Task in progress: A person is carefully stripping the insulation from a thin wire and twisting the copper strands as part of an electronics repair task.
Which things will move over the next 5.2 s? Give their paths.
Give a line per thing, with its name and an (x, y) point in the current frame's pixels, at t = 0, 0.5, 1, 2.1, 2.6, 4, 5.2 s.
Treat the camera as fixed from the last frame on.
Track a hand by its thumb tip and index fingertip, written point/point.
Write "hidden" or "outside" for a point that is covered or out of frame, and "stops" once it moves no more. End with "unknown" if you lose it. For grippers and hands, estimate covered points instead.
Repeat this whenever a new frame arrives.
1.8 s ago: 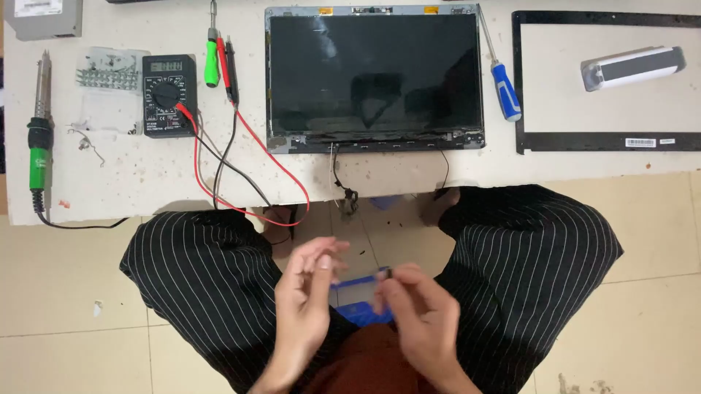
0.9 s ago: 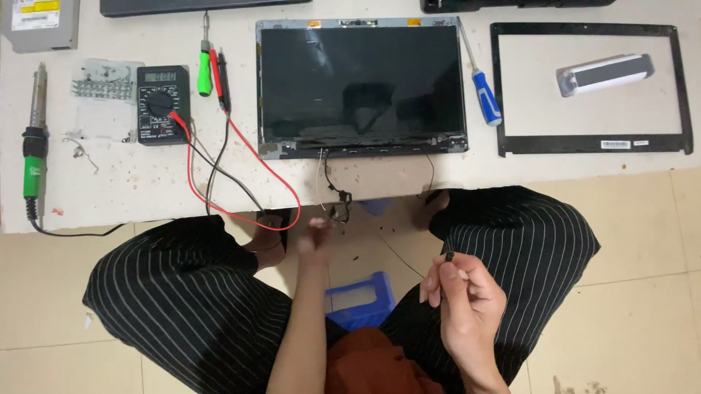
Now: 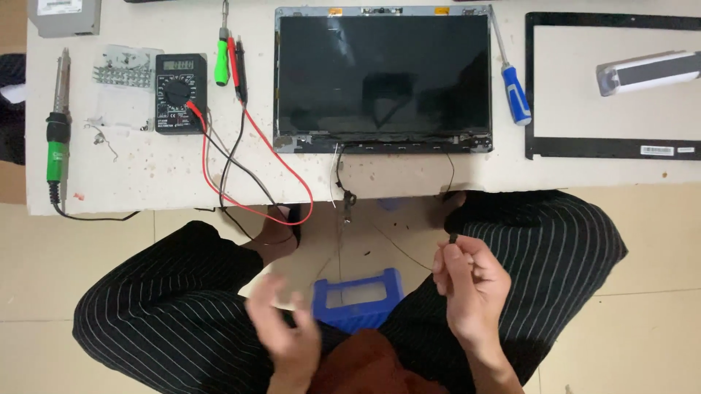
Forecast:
small black plastic piece: (452, 239) (439, 251) (437, 251) (454, 245) (414, 249) (420, 236) (407, 269)
thin white and black wires: (411, 255) (409, 266) (394, 259) (396, 256) (384, 254) (387, 251) (378, 233)
left hand: (302, 297)/(295, 281) (380, 205)/(384, 197) (345, 244)/(353, 254) (351, 371)/(381, 352) (344, 295)/(351, 299) (106, 371)/(113, 335) (394, 263)/(384, 271)
right hand: (455, 248)/(441, 251) (441, 261)/(429, 261) (438, 261)/(424, 260) (450, 254)/(438, 259) (416, 258)/(404, 260) (424, 246)/(411, 247) (407, 281)/(416, 247)

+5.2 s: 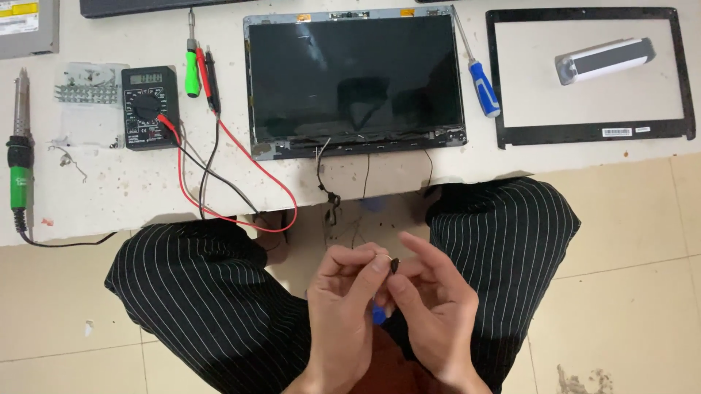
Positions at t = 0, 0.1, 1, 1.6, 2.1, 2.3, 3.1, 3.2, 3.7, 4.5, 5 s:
small black plastic piece: (393, 265) (395, 264) (410, 238) (392, 233) (395, 231) (395, 243) (400, 254) (399, 252) (395, 246) (402, 242) (391, 218)
thin white and black wires: (361, 232) (360, 233) (393, 243) (384, 251) (389, 248) (380, 258) (398, 248) (400, 247) (389, 242) (393, 243) (360, 236)
left hand: (380, 260)/(370, 269) (381, 265)/(371, 273) (405, 246)/(406, 244) (383, 244)/(394, 242) (385, 244)/(394, 232) (386, 248)/(399, 242) (386, 251)/(389, 260) (385, 249)/(388, 258) (380, 248)/(384, 254) (387, 249)/(389, 252) (380, 220)/(385, 223)
right hand: (394, 277)/(400, 242) (394, 273)/(393, 254) (410, 247)/(415, 242) (396, 245)/(399, 239) (397, 249)/(397, 243) (394, 262)/(387, 252) (407, 259)/(404, 231) (403, 262)/(402, 232) (401, 255)/(401, 236) (403, 250)/(402, 238) (395, 221)/(391, 217)

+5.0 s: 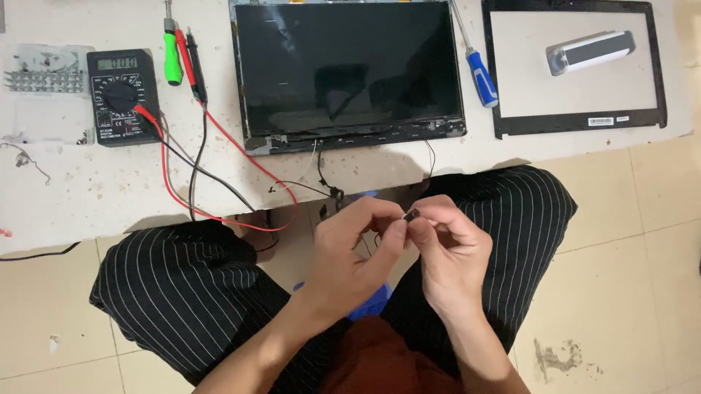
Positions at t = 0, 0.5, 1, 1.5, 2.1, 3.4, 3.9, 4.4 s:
green-handled screwdriver: (171, 46) (171, 46) (171, 46) (171, 46) (184, 56) (388, 129) (400, 151) (397, 170)
small black plastic piece: (411, 216) (406, 188) hidden hidden hidden (325, 141) (332, 150) (325, 146)
thin white and black wires: (378, 235) (392, 196) (358, 180) (230, 158) (210, 155) (298, 162) (315, 164) (333, 163)
left hand: (404, 218)/(408, 222) (395, 199)/(395, 192) (365, 181)/(371, 180) (251, 137)/(257, 141) (189, 120)/(205, 124) (327, 150)/(315, 152) (327, 152)/(314, 144) (321, 156)/(312, 149)
right hand: (411, 218)/(406, 214) (416, 194)/(413, 202) (375, 172)/(374, 159) (225, 66)/(216, 57) (203, 68)/(178, 65) (347, 145)/(343, 139) (346, 156)/(350, 158) (341, 170)/(344, 159)

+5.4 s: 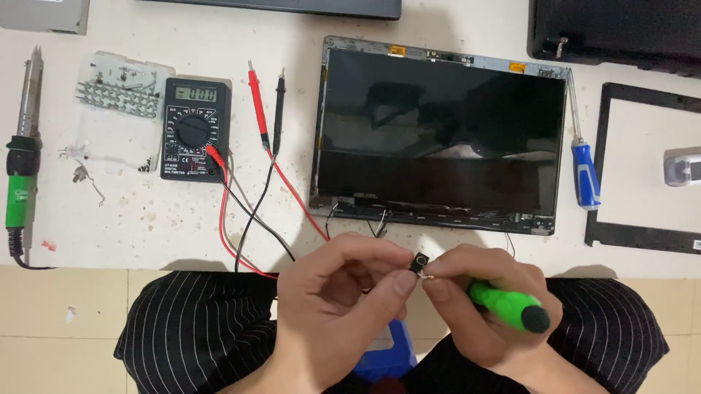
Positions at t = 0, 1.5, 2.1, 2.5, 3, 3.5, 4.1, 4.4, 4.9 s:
green-handled screwdriver: (498, 302) (462, 333) (488, 305) (471, 306) (499, 285) (513, 280) (489, 265) (488, 256) (481, 325)
small black plastic piece: (418, 263) (410, 255) (414, 260) (414, 262) (413, 264) (413, 266) (401, 262) (395, 263) (401, 257)
thin white and black wires: (423, 275) (377, 265) (376, 262) (378, 266) (387, 250) (379, 264) (372, 257) (370, 257) (375, 256)
left hand: (409, 277)/(408, 255) (404, 266)/(406, 252) (399, 266)/(407, 256) (403, 269)/(406, 258) (408, 262)/(406, 246) (410, 273)/(411, 254) (397, 269)/(394, 249) (392, 271)/(392, 249) (395, 266)/(386, 248)
right hand: (434, 276)/(438, 265) (413, 272)/(421, 262) (430, 264)/(427, 253) (414, 266)/(418, 251) (431, 245)/(428, 239) (426, 256)/(422, 249) (420, 257)/(410, 253) (420, 258)/(405, 259) (416, 262)/(414, 248)

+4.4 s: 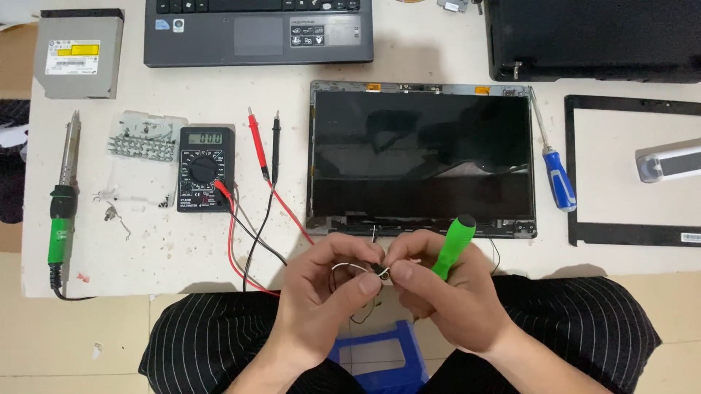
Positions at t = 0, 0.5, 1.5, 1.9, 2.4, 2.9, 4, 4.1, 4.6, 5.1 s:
green-handled screwdriver: (449, 254) (437, 308) (450, 299) (444, 284) (446, 281) (451, 252) (423, 286) (426, 272) (438, 239) (391, 314)
small black plastic piece: (378, 269) (382, 264) (395, 260) (391, 256) (387, 268) (394, 245) hidden hidden hidden hidden
thin white and black wires: (356, 266) (360, 264) (366, 268) (362, 266) (358, 262) (376, 248) (371, 256) (369, 260) (396, 264) (372, 253)
left hand: (374, 276)/(375, 257) (379, 272)/(371, 257) (388, 274)/(385, 255) (379, 263)/(382, 254) (379, 259)/(383, 267) (359, 243)/(389, 243) (378, 256)/(382, 264) (381, 259)/(386, 259) (391, 271)/(394, 277) (361, 251)/(368, 251)
right hand: (399, 264)/(389, 267) (393, 266)/(390, 254) (399, 268)/(401, 253) (394, 263)/(389, 251) (387, 277)/(386, 264) (404, 245)/(404, 254) (398, 269)/(390, 261) (394, 261)/(390, 256) (396, 244)/(397, 255) (373, 275)/(379, 262)

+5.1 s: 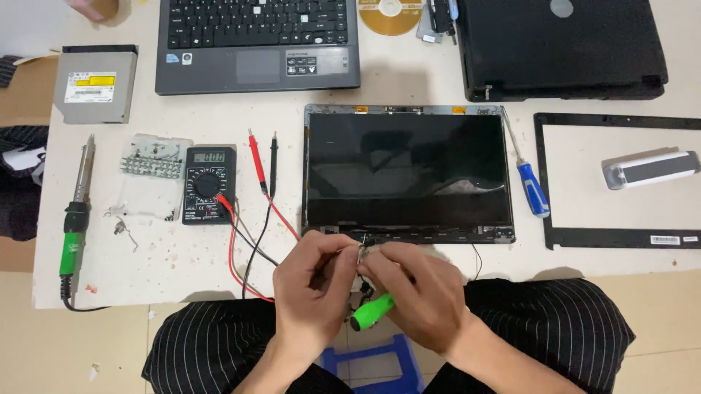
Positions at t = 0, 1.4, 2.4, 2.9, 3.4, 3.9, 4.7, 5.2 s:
green-handled screwdriver: (379, 308) (426, 266) (420, 264) (417, 285) (431, 282) (439, 274) (441, 259) (435, 252)
thin white and black wires: (360, 253) (370, 257) (361, 272) (359, 273) (369, 268) (371, 275) (374, 270) (372, 264)
left hand: (350, 250)/(357, 251) (366, 265)/(370, 265) (366, 275)/(366, 277) (359, 276)/(364, 281) (362, 270)/(375, 272) (364, 275)/(374, 283) (366, 274)/(375, 275) (366, 268)/(372, 272)
right hand: (362, 274)/(367, 261) (377, 257)/(374, 259) (376, 267)/(373, 268) (367, 281)/(370, 281) (378, 277)/(374, 271) (380, 280)/(369, 262) (389, 269)/(379, 267) (383, 263)/(374, 260)

